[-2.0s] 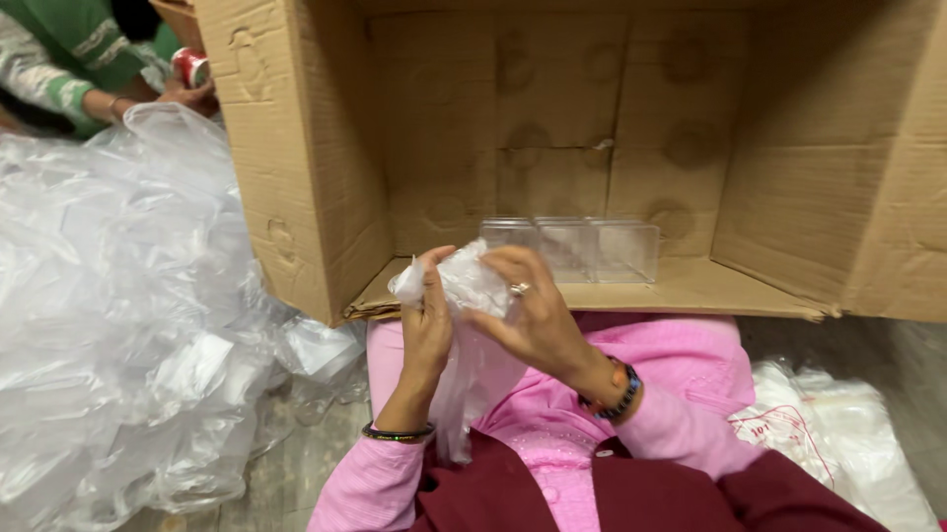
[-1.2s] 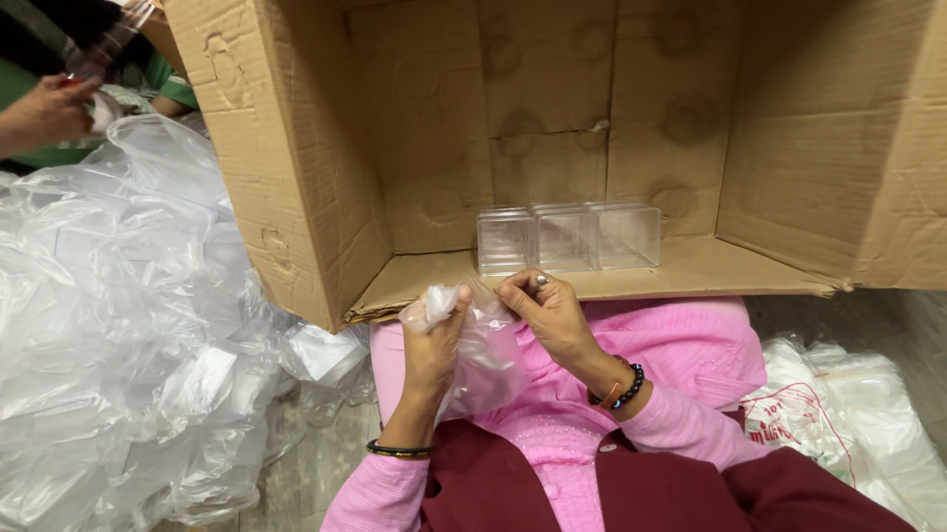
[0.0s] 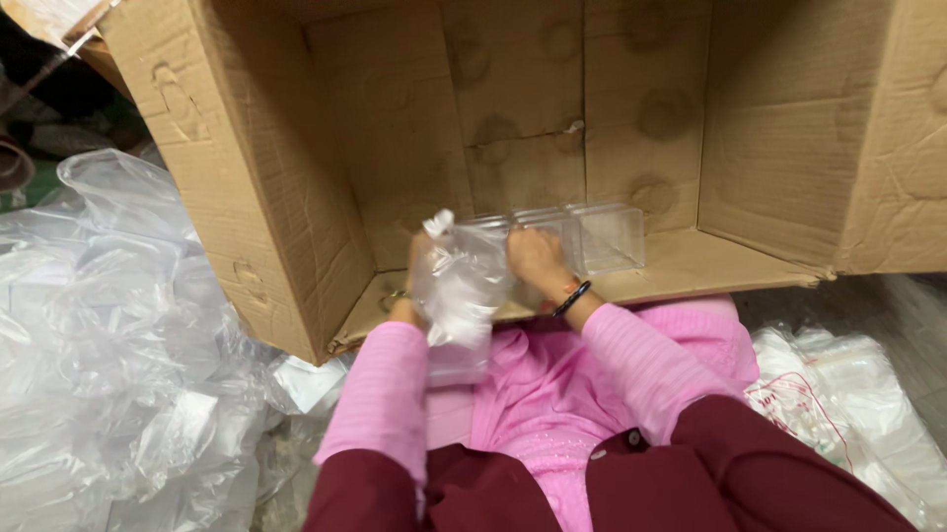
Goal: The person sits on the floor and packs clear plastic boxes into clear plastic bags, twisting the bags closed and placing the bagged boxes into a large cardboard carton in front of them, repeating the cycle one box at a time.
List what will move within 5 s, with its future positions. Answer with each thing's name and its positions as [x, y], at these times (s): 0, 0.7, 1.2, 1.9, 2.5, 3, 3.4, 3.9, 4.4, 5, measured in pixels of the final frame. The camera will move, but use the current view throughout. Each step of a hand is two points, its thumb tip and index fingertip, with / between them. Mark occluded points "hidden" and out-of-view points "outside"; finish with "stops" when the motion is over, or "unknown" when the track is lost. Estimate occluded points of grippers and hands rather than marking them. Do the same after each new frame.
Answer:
bunch of clear plastic bags: [456, 337] [453, 408] [435, 453] [160, 375] [420, 388] [437, 377] [468, 394] [487, 338] [505, 323] [483, 412]
clear plastic bag: [471, 273] [449, 306] [467, 345] hidden hidden hidden hidden hidden hidden hidden
clear plastic bag: hidden hidden hidden hidden hidden [481, 361] [502, 388] [528, 280] [539, 265] [508, 324]
clear plastic box: [487, 251] [477, 298] [441, 354] hidden hidden hidden hidden hidden hidden hidden
clear plastic box: [550, 233] [550, 233] [550, 233] [550, 233] [550, 233] [550, 233] [550, 233] [550, 233] [551, 245] [523, 311]
left hand: [455, 235]/[457, 240] [436, 293]/[452, 291] [414, 364]/[452, 349] [48, 304]/[58, 305] [391, 300]/[407, 287] [455, 311]/[451, 306] [471, 321]/[480, 333] [500, 231]/[500, 235] [514, 218]/[502, 235] [486, 304]/[520, 305]
right hand: [512, 240]/[515, 238] [510, 276]/[505, 280] [443, 344]/[440, 340] [487, 315]/[488, 308] [449, 353]/[456, 292] [491, 297]/[485, 299] [514, 300]/[510, 317] [571, 231]/[576, 228] [575, 201]/[573, 215] [581, 258]/[575, 260]

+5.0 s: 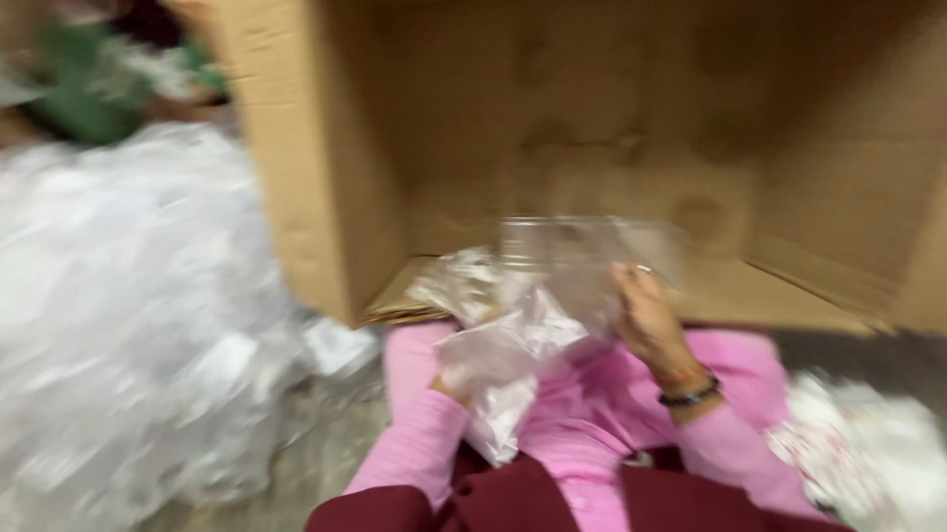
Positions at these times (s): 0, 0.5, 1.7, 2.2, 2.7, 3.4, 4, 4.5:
bunch of clear plastic bags: [496, 406] [345, 372] [460, 355] [488, 347] [472, 387] [572, 340] [464, 420] [229, 263]
clear plastic bag: [533, 325] [325, 232] hidden hidden hidden hidden hidden hidden
clear plastic bag: hidden hidden [503, 325] [531, 348] [572, 374] [620, 278] [535, 314] hidden
clear plastic box: [550, 315] [327, 239] hidden hidden hidden hidden hidden hidden
clear plastic box: [648, 251] [648, 251] [648, 251] [648, 251] [648, 251] [639, 257] [538, 309] hidden
left hand: [515, 302]/[548, 308] [244, 256]/[294, 254] [458, 290]/[470, 281] [511, 306]/[509, 300] [503, 314]/[524, 319] [605, 239]/[609, 239] [464, 319]/[487, 311] [143, 155]/[157, 174]
right hand: [616, 272]/[611, 273] [504, 325]/[505, 320] [520, 309]/[516, 286] [551, 301]/[543, 305] [634, 319]/[627, 315] [679, 238]/[666, 237] [515, 307]/[516, 307] [564, 306]/[568, 307]

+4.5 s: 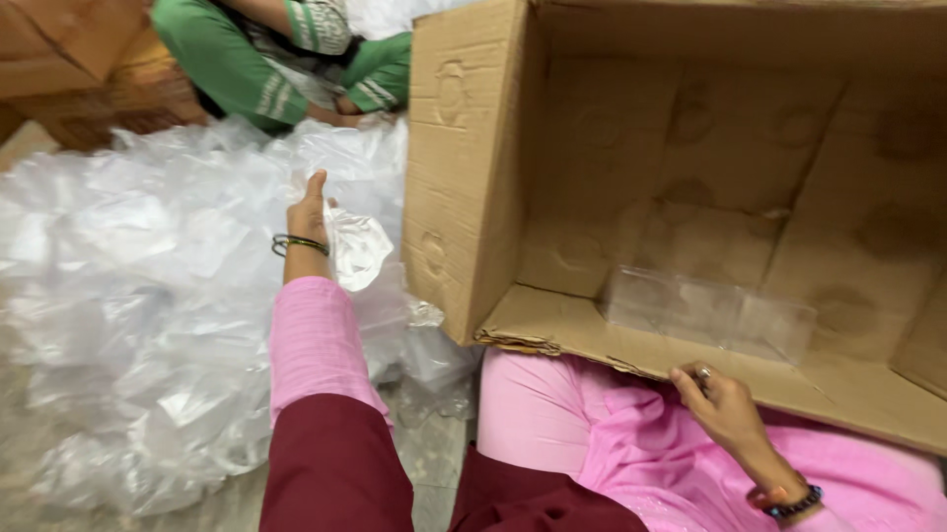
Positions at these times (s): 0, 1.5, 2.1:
bunch of clear plastic bags: [360, 259] [561, 433] [588, 369]
clear plastic bag: hidden [629, 448] [628, 309]
left hand: [321, 154]/[322, 170] [622, 364]/[620, 378] [615, 262]/[604, 263]
right hand: [674, 374]/[675, 376] [673, 374]/[667, 382] [652, 284]/[659, 286]

